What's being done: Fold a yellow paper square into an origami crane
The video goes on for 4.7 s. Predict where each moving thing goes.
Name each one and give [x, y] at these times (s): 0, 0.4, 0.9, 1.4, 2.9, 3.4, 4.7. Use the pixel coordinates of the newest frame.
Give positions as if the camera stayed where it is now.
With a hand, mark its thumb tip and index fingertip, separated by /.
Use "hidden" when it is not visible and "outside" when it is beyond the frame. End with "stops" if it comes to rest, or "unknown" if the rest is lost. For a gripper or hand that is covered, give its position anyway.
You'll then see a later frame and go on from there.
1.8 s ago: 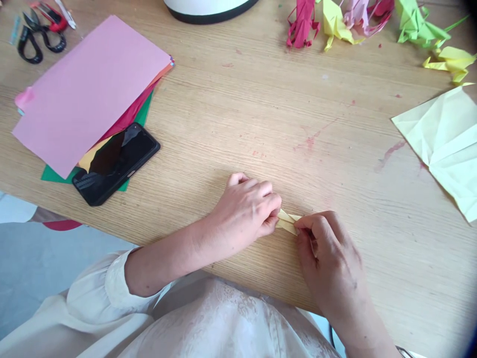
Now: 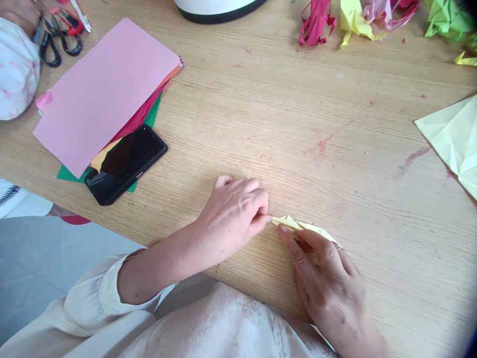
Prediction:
partly folded pale yellow origami paper: [297, 225] [293, 222] [292, 222] [291, 222] [289, 222] [295, 223] [308, 228]
left hand: [262, 210]/[259, 219] [255, 204]/[257, 210] [250, 234]/[279, 220] [250, 234]/[278, 220] [261, 247]/[276, 216] [276, 266]/[292, 225] [280, 278]/[294, 227]
right hand: [302, 257]/[284, 229] [299, 256]/[282, 231] [297, 253]/[280, 229] [296, 252]/[281, 229] [298, 251]/[283, 229] [297, 251]/[285, 233] [314, 269]/[305, 242]

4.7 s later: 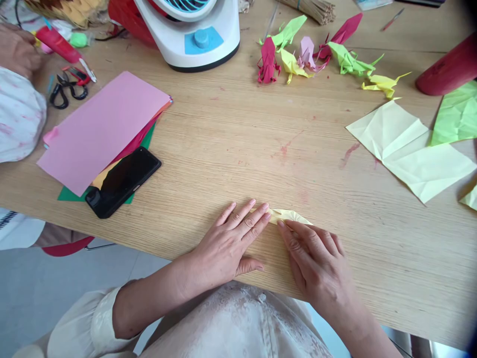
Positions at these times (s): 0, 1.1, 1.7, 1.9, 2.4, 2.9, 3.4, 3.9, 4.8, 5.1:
left hand: [265, 264]/[270, 215] [268, 264]/[270, 215] [268, 273]/[273, 217] [270, 271]/[274, 217] [269, 271]/[275, 218] [271, 270]/[278, 219] [283, 281]/[280, 220] [282, 284]/[282, 221] [281, 276]/[283, 222] [282, 273]/[284, 222]
right hand: [292, 249]/[279, 225] [285, 221]/[285, 229] [285, 221]/[288, 227] [289, 224]/[289, 228] [293, 226]/[281, 207] [288, 223]/[278, 215] [288, 222]/[278, 220] [308, 255]/[295, 234] [294, 253]/[287, 227] [295, 254]/[288, 233]

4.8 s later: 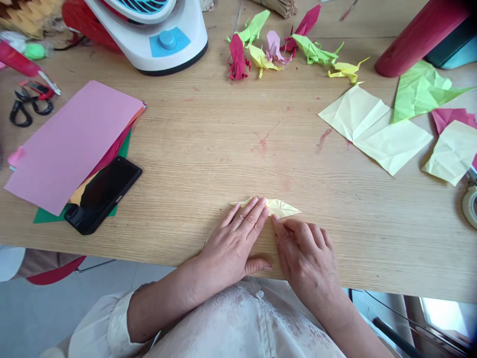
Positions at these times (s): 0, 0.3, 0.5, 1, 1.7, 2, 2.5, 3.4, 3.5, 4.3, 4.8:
partly folded pale yellow origami paper: [274, 207] [275, 208] [270, 207] [267, 204] [272, 207] [274, 211] [259, 216] [262, 220] [262, 221] [252, 191] [254, 178]
left hand: [273, 264]/[270, 212] [273, 260]/[270, 212] [273, 258]/[270, 212] [273, 256]/[269, 211] [274, 258]/[270, 212] [264, 261]/[272, 213] [252, 231]/[259, 193] [259, 216]/[253, 198] [259, 217]/[252, 201] [261, 186]/[252, 186] [262, 171]/[256, 173]
right hand: [283, 240]/[273, 216] [284, 241]/[275, 222] [280, 229]/[271, 207] [263, 237]/[267, 200] [280, 251]/[280, 220] [285, 218]/[279, 201] [270, 210]/[270, 213] [270, 217]/[270, 218] [268, 218]/[269, 222] [249, 192]/[259, 195] [250, 184]/[263, 192]

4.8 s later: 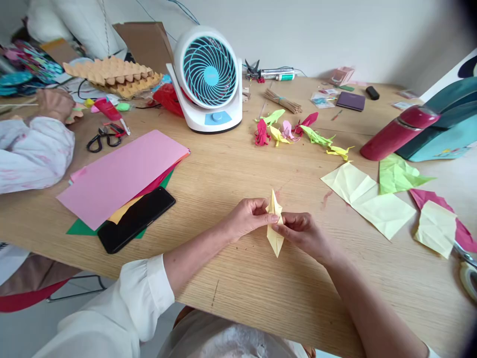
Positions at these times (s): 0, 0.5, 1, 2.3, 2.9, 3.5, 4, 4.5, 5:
partly folded pale yellow origami paper: [275, 223] [275, 228] [273, 232] [275, 234] [274, 234] [273, 234] [272, 235] [268, 242] [274, 232]
left hand: [284, 219]/[277, 219] [285, 223]/[269, 222] [285, 223]/[262, 223] [277, 218]/[263, 220] [278, 227]/[269, 219] [279, 226]/[261, 223] [278, 218]/[259, 220] [263, 199]/[247, 204] [281, 227]/[272, 221]
right hand: [272, 227]/[280, 237] [268, 231]/[282, 240] [268, 233]/[283, 244] [268, 234]/[286, 244] [269, 233]/[284, 243] [269, 235]/[284, 244] [266, 239]/[277, 246] [264, 243]/[281, 250] [267, 235]/[283, 242]

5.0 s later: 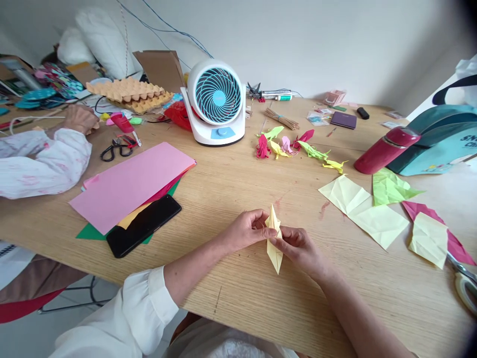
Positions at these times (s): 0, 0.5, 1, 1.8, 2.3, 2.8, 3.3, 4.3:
left hand: [281, 233]/[273, 228] [278, 233]/[266, 234] [281, 233]/[270, 235] [279, 228]/[266, 234] [276, 223]/[271, 228] [272, 218]/[263, 225] [271, 217]/[260, 221] [273, 219]/[257, 220]
right hand: [268, 241]/[283, 249] [265, 243]/[272, 250] [267, 240]/[277, 251] [264, 241]/[278, 251] [266, 239]/[276, 251] [263, 238]/[280, 249] [262, 237]/[280, 248] [263, 238]/[276, 251]

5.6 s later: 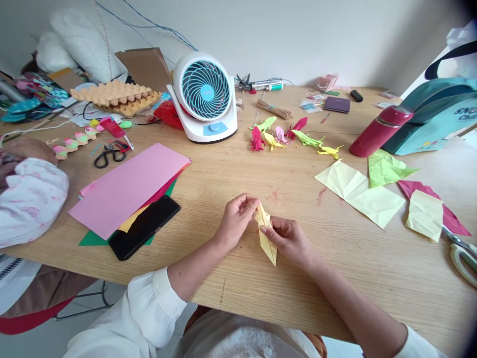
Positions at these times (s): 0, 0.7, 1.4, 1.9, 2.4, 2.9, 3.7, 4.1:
partly folded pale yellow origami paper: [266, 234] [268, 233] [268, 234] [267, 235] [267, 235] [267, 235] [269, 230] [272, 225]
left hand: [263, 198]/[257, 210] [274, 211]/[256, 215] [271, 208]/[255, 213] [269, 209]/[254, 211] [268, 207]/[251, 210] [265, 204]/[251, 209] [254, 190]/[254, 200] [274, 214]/[263, 221]
right hand: [259, 229]/[274, 239] [260, 229]/[272, 238] [260, 228]/[271, 239] [260, 228]/[271, 240] [260, 229]/[272, 240] [259, 229]/[271, 241] [263, 224]/[275, 237] [267, 221]/[278, 235]

